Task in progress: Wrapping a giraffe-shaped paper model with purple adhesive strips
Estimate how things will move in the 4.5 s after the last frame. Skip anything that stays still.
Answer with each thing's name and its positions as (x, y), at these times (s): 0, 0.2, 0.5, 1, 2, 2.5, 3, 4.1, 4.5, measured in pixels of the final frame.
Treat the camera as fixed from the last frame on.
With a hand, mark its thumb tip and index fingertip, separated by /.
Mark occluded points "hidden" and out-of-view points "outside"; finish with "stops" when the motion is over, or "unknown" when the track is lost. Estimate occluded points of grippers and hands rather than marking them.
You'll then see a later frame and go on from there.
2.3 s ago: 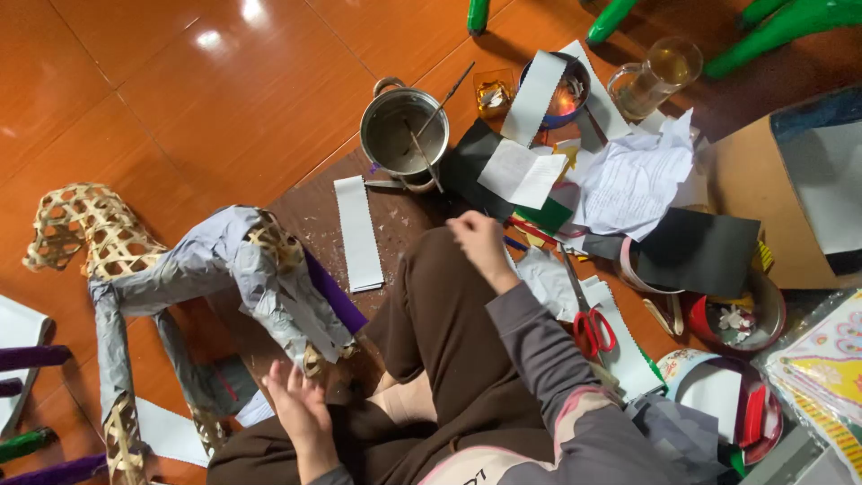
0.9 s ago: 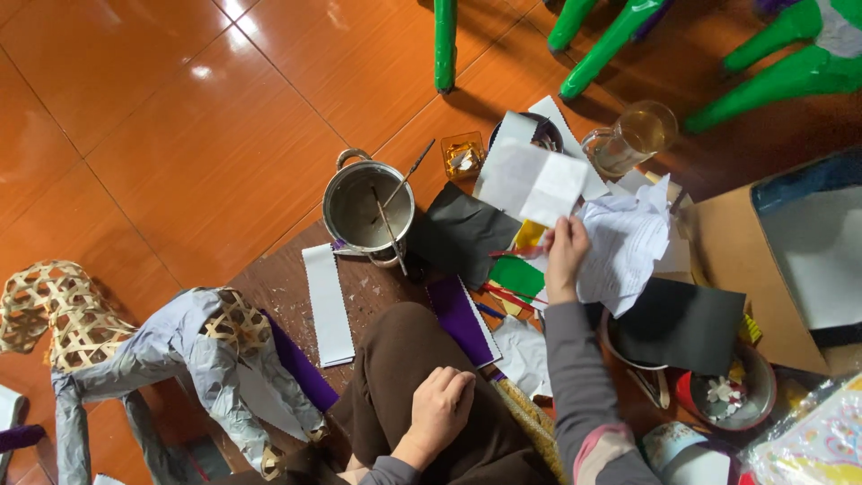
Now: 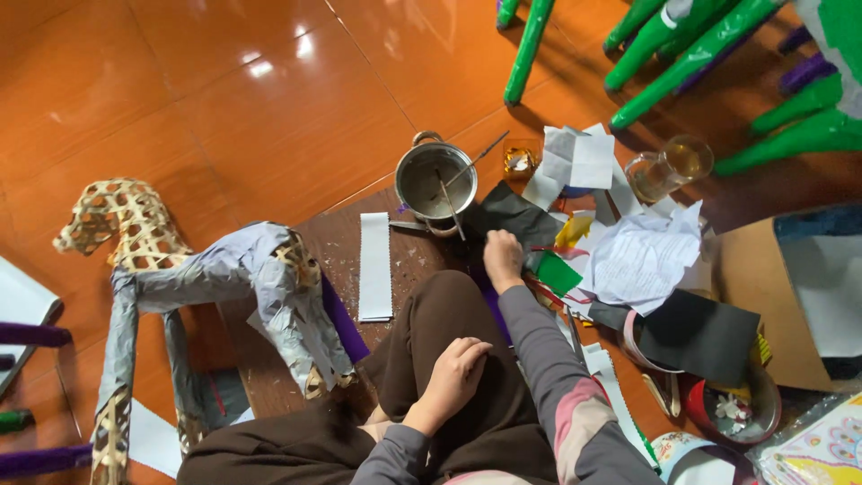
black paper piece: (512, 222) (508, 230) (410, 343) (350, 390) (294, 391) (297, 376) (297, 373) (326, 376) (328, 377)
left hand: (484, 355)/(491, 348) (476, 373)/(475, 349) (393, 383)/(388, 360) (317, 407)/(321, 403) (255, 411)/(328, 381) (323, 375)/(304, 390) (308, 364)/(312, 359) (308, 349)/(295, 339) (308, 350)/(296, 346)
right hand: (493, 242)/(492, 243) (511, 242)/(514, 246) (385, 371)/(379, 359) (359, 359)/(359, 328) (317, 373)/(318, 368) (306, 351)/(314, 347) (293, 335)/(305, 332) (325, 342)/(330, 358) (337, 391)/(348, 398)

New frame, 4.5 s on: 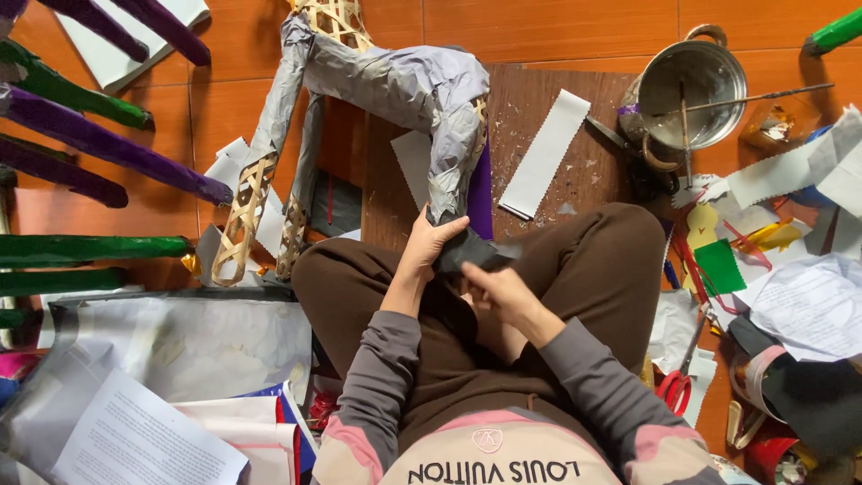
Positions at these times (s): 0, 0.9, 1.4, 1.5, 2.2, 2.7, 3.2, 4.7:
giraffe-shaped bamboo and paper model: (384, 84) (390, 84) (411, 91) (408, 91) (403, 79) (392, 88) (380, 85) (385, 84)
black paper piece: (469, 251) (449, 243) (442, 259) (444, 261) (446, 246) (450, 250) (449, 243) (458, 233)
left hand: (473, 217)/(454, 205) (459, 220)/(441, 191) (460, 217)/(451, 215) (467, 212)/(460, 215) (436, 198)/(445, 210) (459, 213)/(452, 218) (462, 213)/(418, 174) (228, 208)/(257, 219)
right hand: (465, 267)/(469, 278) (456, 240)/(456, 220) (443, 234)/(445, 224) (443, 234)/(445, 224) (471, 227)/(460, 218) (466, 243)/(458, 236) (455, 240)/(454, 229) (470, 272)/(473, 275)

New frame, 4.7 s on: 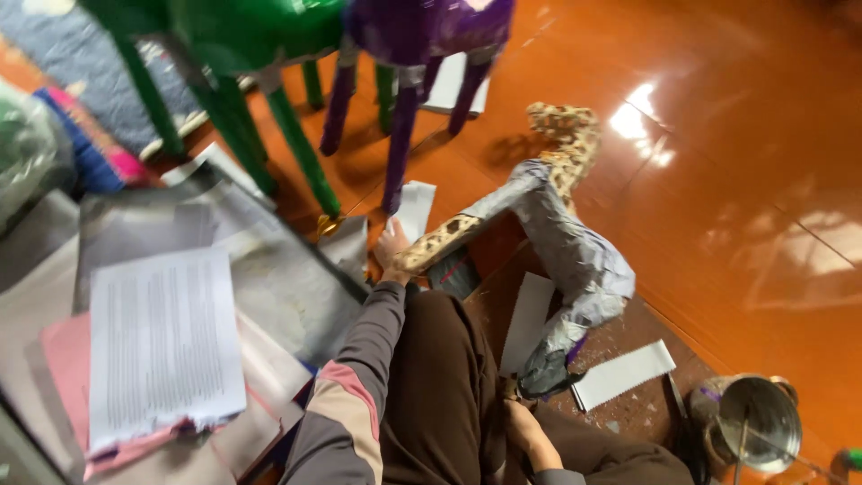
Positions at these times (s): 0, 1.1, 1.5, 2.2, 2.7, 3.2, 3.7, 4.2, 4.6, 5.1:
long purple strip with white backing: (408, 216) (466, 393) outside outside (527, 472) (534, 475) outside (729, 441) (678, 432) (656, 433)
long white strip with serrated edges: (408, 216) (478, 406) outside outside outside outside outside stops
left hand: (395, 217)/(395, 237) (456, 430)/(473, 377) (490, 458)/(493, 451) (494, 423)/(496, 421) (518, 452)/(517, 455) (522, 475)/(530, 474) (516, 440)/(513, 393) (524, 367)/(523, 362) (531, 371)/(531, 369) (536, 351)/(554, 370)
right hand: (498, 412)/(495, 416) outside/(561, 475) outside (548, 471)/(552, 476) (544, 465)/(549, 451) (541, 452)/(556, 433) outside (763, 426)/(764, 424) (723, 406)/(725, 390) (630, 415)/(638, 388)

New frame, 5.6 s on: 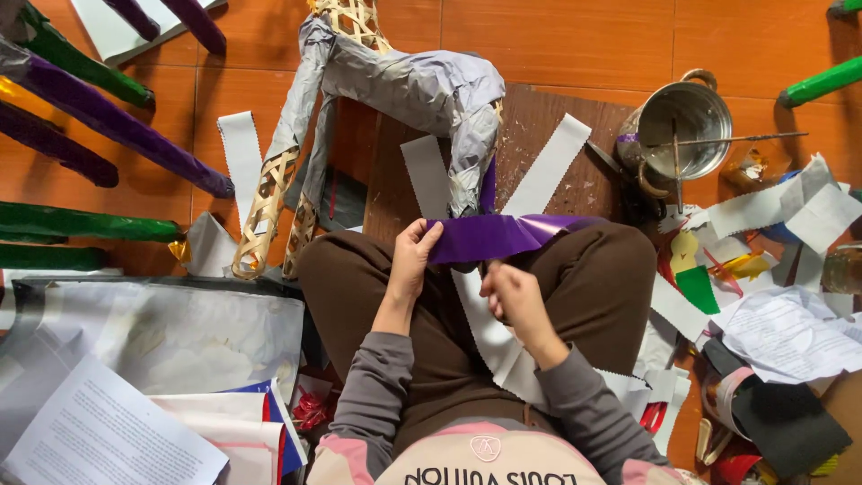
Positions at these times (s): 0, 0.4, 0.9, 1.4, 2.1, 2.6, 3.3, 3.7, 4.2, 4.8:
giraffe-shaped bamboo and paper model: (401, 84) (401, 84) (411, 83) (411, 83) (404, 86) (398, 93) (397, 100) (405, 103) (416, 98) (420, 93)
black paper piece: (465, 265) (465, 265) (472, 262) (472, 269) (472, 278) (457, 268) (471, 281) (459, 290) (465, 277) (474, 270)
long purple strip with white backing: (505, 234) (500, 233) (508, 232) (510, 227) (519, 227) (439, 219) (455, 232) (446, 231) (537, 202) (577, 220)
left hand: (442, 223)/(442, 231) (434, 213)/(438, 223) (439, 229)/(441, 216) (486, 234)/(465, 221) (476, 234)/(457, 220) (432, 232)/(387, 207) (457, 266)/(448, 246) (433, 230)/(436, 244) (531, 233)/(540, 213) (491, 236)/(456, 201)
right hand: (499, 260)/(483, 277) (494, 235)/(501, 239) (486, 235)/(492, 247) (487, 235)/(495, 250) (444, 219)/(448, 220) (449, 206)/(445, 205) (458, 207)/(452, 204) (445, 217)/(460, 202) (481, 232)/(490, 225) (658, 207)/(650, 222)

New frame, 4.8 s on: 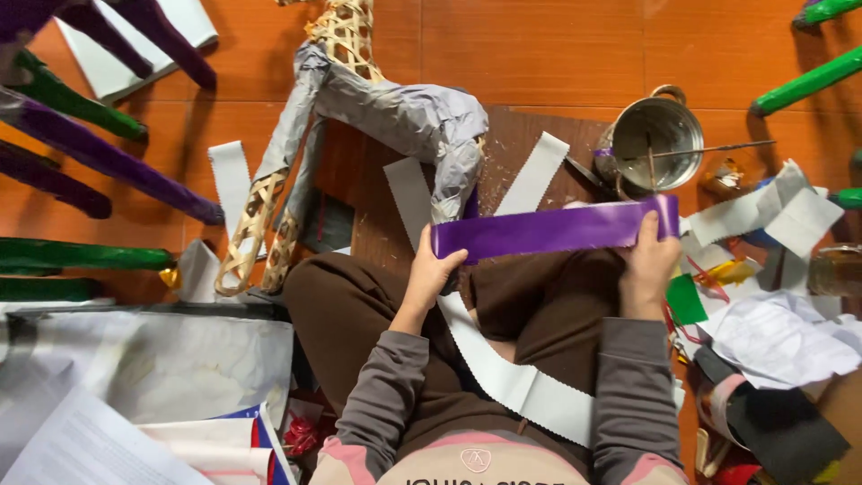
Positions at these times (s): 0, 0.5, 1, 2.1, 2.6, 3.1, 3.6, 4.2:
black paper piece: (448, 283) (449, 287) (441, 295) (450, 299) (447, 299) (445, 300) (445, 299) (450, 305)
long purple strip with white backing: (552, 230) (505, 213) (366, 203) (428, 241) (435, 153) (503, 212) (499, 220) (447, 251)
left hand: (468, 250)/(434, 217) (473, 256)/(436, 217) (403, 180)/(372, 150) (466, 253)/(429, 215) (477, 199)/(466, 164) (467, 231)/(429, 194) (462, 235)/(429, 199) (467, 246)/(437, 205)
right hand: (629, 215)/(623, 230) (423, 217)/(427, 232) (428, 257)/(450, 215) (422, 225)/(427, 226) (442, 251)/(458, 205) (493, 210)/(494, 214) (501, 231)/(500, 213) (427, 200)/(435, 217)

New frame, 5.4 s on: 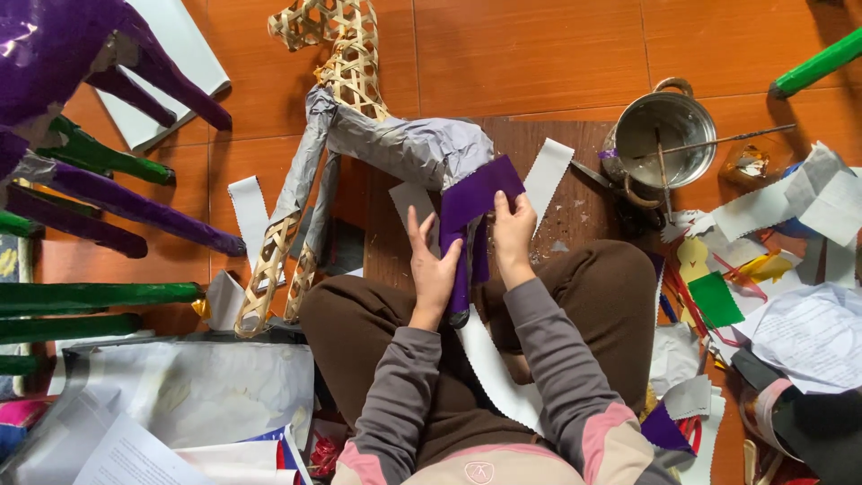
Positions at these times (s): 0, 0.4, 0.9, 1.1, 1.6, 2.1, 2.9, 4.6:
giraffe-shaped bamboo and paper model: (401, 151) (403, 150) (402, 150) (402, 147) (403, 147) (403, 140) (401, 122) (462, 58)
black paper piece: (458, 318) (458, 321) (455, 316) (457, 313) (455, 310) (456, 294) (446, 280) (563, 152)
long purple strip with white backing: (471, 205) (466, 217) (461, 213) (460, 213) (460, 212) (460, 198) (453, 191) (548, 92)
left hand: (460, 240)/(408, 207) (454, 245)/(453, 232) (454, 242)/(457, 232) (456, 240)/(459, 233) (454, 239)/(459, 232) (452, 231)/(452, 219) (235, 277)/(232, 257) unknown
right hand: (500, 192)/(498, 191) (496, 186)/(493, 188) (494, 184)/(498, 164) (483, 178)/(485, 166) (478, 172)/(482, 163) (482, 149)/(491, 151) (440, 279)/(461, 232) (618, 297)/(640, 285)

